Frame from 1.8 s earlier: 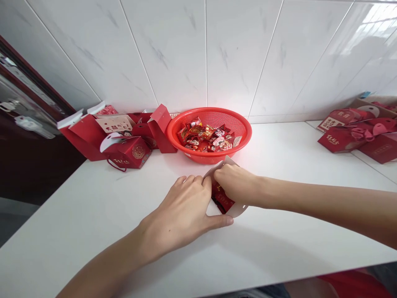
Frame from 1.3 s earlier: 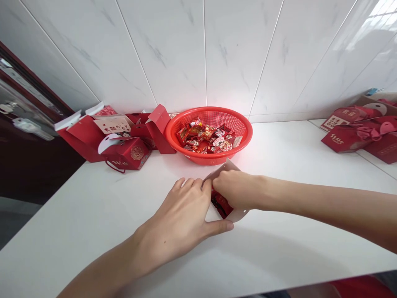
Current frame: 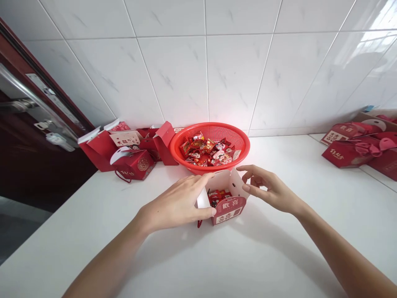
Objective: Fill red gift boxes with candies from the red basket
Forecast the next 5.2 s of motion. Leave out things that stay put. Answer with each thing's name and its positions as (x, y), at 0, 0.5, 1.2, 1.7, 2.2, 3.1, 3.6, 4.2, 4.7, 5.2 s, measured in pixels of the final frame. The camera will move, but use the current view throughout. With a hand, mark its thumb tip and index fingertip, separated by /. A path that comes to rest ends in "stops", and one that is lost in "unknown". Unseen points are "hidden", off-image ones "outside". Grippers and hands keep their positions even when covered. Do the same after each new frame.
red gift box with cord handles: (223, 201) (231, 198) (226, 197) (221, 198) (225, 197) (224, 202) (237, 211) (238, 212) (243, 227) (246, 244)
left hand: (217, 208)/(220, 178) (220, 206)/(227, 189) (229, 198)/(225, 168) (222, 180)/(231, 172) (221, 184)/(228, 172) (219, 199)/(222, 197) (228, 202)/(231, 198) (218, 206)/(217, 178) (213, 185)/(223, 174) (228, 190)/(233, 172)
right hand: (242, 184)/(235, 172) (247, 182)/(238, 173) (239, 195)/(226, 201) (232, 204)/(225, 207) (236, 199)/(230, 205) (235, 196)/(230, 188) (257, 183)/(250, 181) (240, 199)/(236, 197) (241, 200)/(233, 197) (225, 187)/(231, 189)

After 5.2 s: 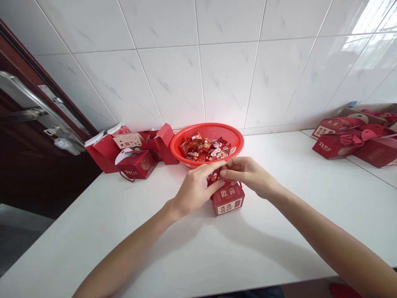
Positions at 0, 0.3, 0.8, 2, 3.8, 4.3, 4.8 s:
red gift box with cord handles: (226, 195) (227, 194) (232, 192) (306, 151) (310, 146) stops
red paper gift bag with fold-over flap: (165, 144) (165, 144) (165, 144) (165, 144) (165, 144) (165, 148) (179, 197)
left hand: (223, 179)/(227, 163) (219, 188)/(232, 158) (227, 191)/(231, 161) (235, 212)/(243, 208) (152, 144)/(154, 140) (160, 137)/(158, 142) (175, 149)/(162, 169)
right hand: (219, 175)/(225, 177) (217, 173)/(224, 168) (224, 177)/(226, 169) (308, 144)/(319, 134) unknown

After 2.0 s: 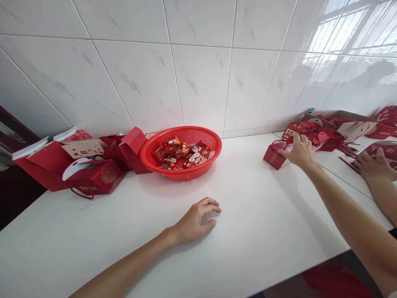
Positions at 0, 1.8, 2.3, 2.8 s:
red paper gift bag with fold-over flap: (136, 151) (136, 151) (133, 157) (143, 219)
left hand: (214, 222)/(222, 216) (115, 154)/(119, 148) (126, 145)/(123, 151) (139, 160)/(120, 186)

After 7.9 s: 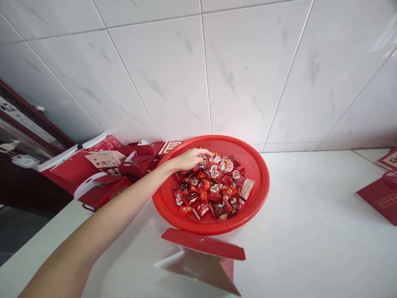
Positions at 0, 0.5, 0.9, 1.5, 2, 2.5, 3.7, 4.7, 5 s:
bunch of red-wrapped candies: hidden hidden hidden (227, 145) (243, 136) (241, 139) stops
left hand: (201, 161)/(213, 159) (209, 164)/(214, 157) (214, 178)/(218, 174) (225, 149)/(228, 149) (247, 194)/(246, 182) (228, 173)/(240, 162) (221, 164)/(230, 157) (214, 168)/(218, 160) (217, 149)/(214, 146)

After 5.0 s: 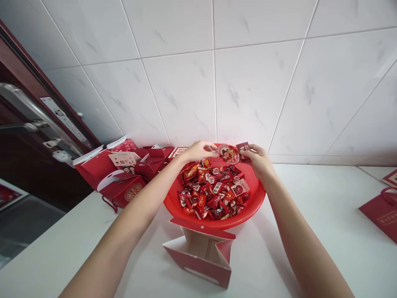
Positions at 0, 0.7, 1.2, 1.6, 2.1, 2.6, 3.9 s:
bunch of red-wrapped candies: (243, 151) (243, 151) (244, 151) (242, 151) (241, 152) (234, 152) (220, 152)
left hand: (221, 156)/(218, 154) (205, 172)/(209, 171) (200, 175)/(210, 171) (210, 166)/(215, 160) (202, 187)/(206, 177) (209, 154)/(211, 155) (216, 150)/(216, 139)
right hand: (239, 153)/(242, 150) (239, 148)/(242, 150) (239, 148)/(241, 149) (237, 148)/(242, 151) (236, 152)/(240, 152) (230, 154)/(233, 152) (213, 157)/(211, 152)

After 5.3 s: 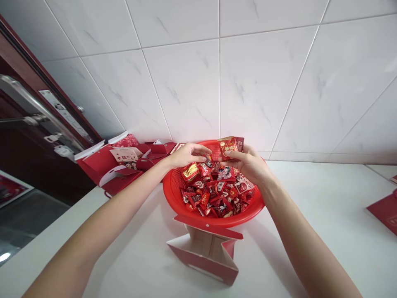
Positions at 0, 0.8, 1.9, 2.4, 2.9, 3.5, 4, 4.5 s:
bunch of red-wrapped candies: (231, 148) (230, 150) (221, 150) (221, 151) (224, 149) (225, 149) (229, 147) (239, 143)
left hand: (209, 162)/(212, 154) (207, 160)/(205, 153) (209, 154)/(203, 156) (205, 172)/(206, 173) (199, 178)/(212, 180) (204, 187)/(207, 185) (207, 171)/(220, 175) (217, 192)/(226, 191)
right hand: (223, 152)/(224, 149) (233, 156)/(229, 149) (219, 155)/(219, 153) (216, 155)/(216, 150) (217, 154)/(216, 150) (217, 154)/(216, 149) (220, 151)/(223, 149) (229, 143)/(230, 142)

